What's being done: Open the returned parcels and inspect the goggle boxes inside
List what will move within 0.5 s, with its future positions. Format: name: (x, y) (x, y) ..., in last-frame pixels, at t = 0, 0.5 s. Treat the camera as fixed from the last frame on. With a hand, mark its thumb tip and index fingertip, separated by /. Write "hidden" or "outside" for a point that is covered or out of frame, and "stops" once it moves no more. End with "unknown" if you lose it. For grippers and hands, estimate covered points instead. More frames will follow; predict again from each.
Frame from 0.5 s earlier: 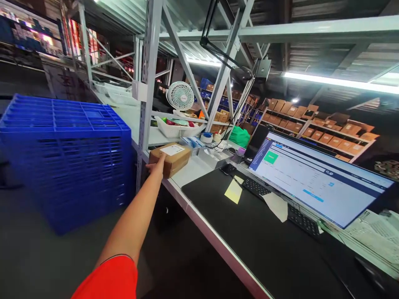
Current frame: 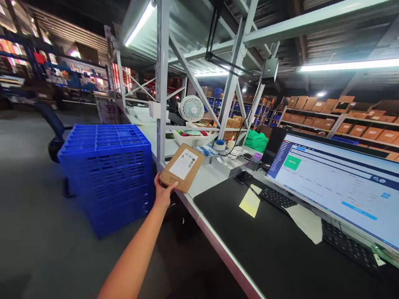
brown cardboard parcel marked 9777: (182, 168) (227, 212)
left hand: (178, 181)/(161, 173) (218, 239)/(202, 212)

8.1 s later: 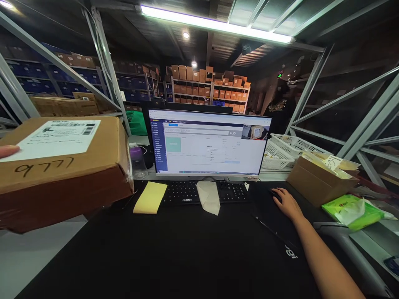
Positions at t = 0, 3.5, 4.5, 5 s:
brown cardboard parcel marked 9777: hidden (76, 234) outside outside
black utility knife: (268, 227) (275, 197) (164, 250) (191, 261)
right hand: (274, 196)/(272, 190) (265, 216)/(268, 212) (170, 260)/(158, 257) (204, 280)/(193, 285)

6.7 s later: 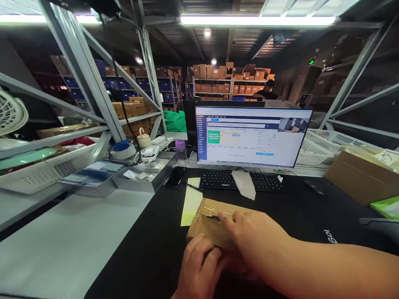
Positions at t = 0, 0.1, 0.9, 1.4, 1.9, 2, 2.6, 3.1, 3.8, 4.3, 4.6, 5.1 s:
brown cardboard parcel marked 9777: (215, 228) (217, 228) (234, 237) (225, 236) (225, 236) (225, 235) (226, 238) (233, 239) (233, 234) (225, 234) (228, 229) (236, 240)
black utility knife: (214, 218) (212, 219) (290, 251) (301, 242) (278, 235) (279, 235) (275, 232) (277, 235) (277, 233) (275, 233) (281, 227) (297, 283)
left hand: (216, 254)/(219, 252) (216, 255)/(219, 252) (225, 231)/(228, 219) (222, 216)/(226, 203) (220, 212)/(233, 204) (218, 211)/(232, 204) (223, 216)/(231, 208) (234, 216)/(239, 214) (235, 205)/(234, 205) (238, 210)/(253, 185) (237, 263)/(234, 232) (242, 234)/(226, 245)
right hand: (235, 250)/(219, 216) (232, 243)/(217, 214) outside/(299, 257) (289, 245)/(285, 222) (263, 244)/(274, 215) (263, 244)/(274, 215) (261, 247)/(272, 214) (261, 249)/(272, 215) (265, 243)/(270, 213) (262, 242)/(270, 214) (283, 233)/(273, 216) (312, 289)/(306, 280)

